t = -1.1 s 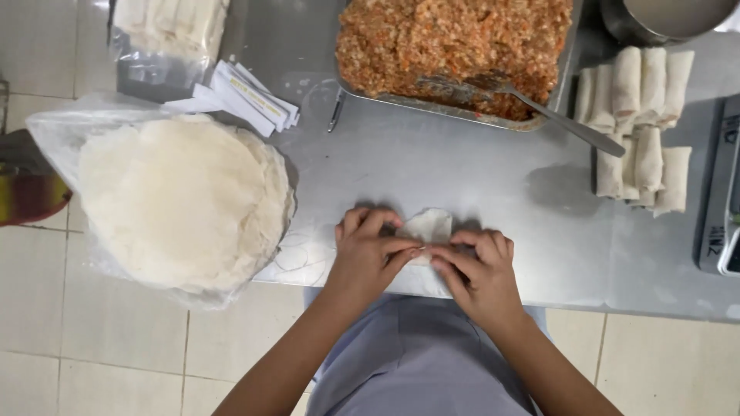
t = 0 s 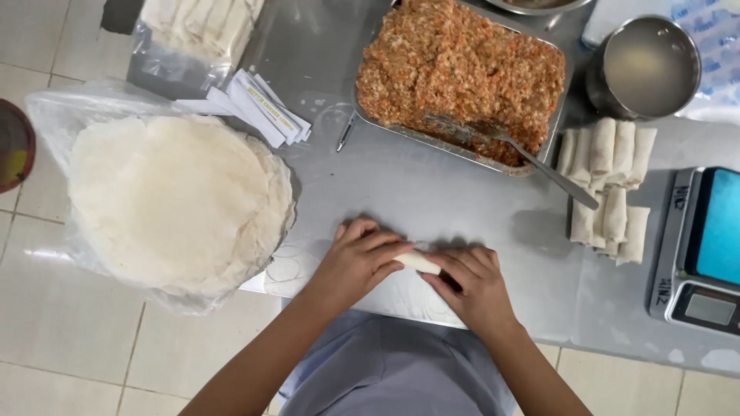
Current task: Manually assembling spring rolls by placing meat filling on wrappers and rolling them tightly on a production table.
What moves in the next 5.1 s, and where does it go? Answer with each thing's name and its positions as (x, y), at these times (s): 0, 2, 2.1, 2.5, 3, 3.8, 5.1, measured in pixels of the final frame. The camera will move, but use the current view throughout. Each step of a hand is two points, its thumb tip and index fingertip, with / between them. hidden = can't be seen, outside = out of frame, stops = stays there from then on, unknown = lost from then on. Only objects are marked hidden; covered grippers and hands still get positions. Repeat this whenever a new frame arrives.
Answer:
rolled spring roll: (417, 262) hidden hidden (606, 211) stops
thin round spring roll wrapper: (168, 202) (174, 198) (175, 193) (431, 311) (382, 268) (404, 236) (410, 226)
left hand: (405, 263)/(410, 250) (240, 239)/(221, 227) (205, 222)/(208, 219) (433, 235)/(441, 231) (386, 344)/(390, 300) (441, 291)/(440, 274) (443, 287)/(444, 285)

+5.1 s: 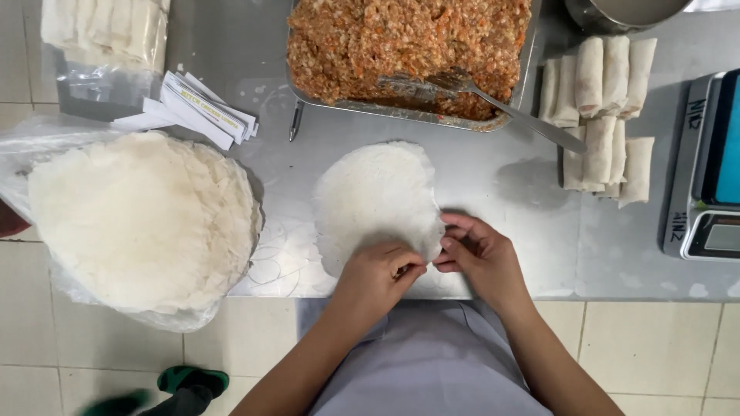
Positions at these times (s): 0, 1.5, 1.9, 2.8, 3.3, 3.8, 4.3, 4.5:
thin round spring roll wrapper: (377, 208) (395, 228) (394, 227) (394, 227) (401, 231) stops
left hand: (421, 266)/(423, 264) (433, 274)/(431, 289) (429, 276)/(427, 282) (437, 274)/(444, 268) (431, 277)/(432, 279) (453, 285)/(435, 279) (441, 274)/(445, 264) (435, 264)/(437, 250)
right hand: (442, 243)/(444, 216) (449, 278)/(448, 249) (449, 270)/(456, 235) (454, 269)/(463, 240) (450, 283)/(443, 278) (451, 280)/(456, 253) (451, 279)/(463, 239) (463, 276)/(472, 237)

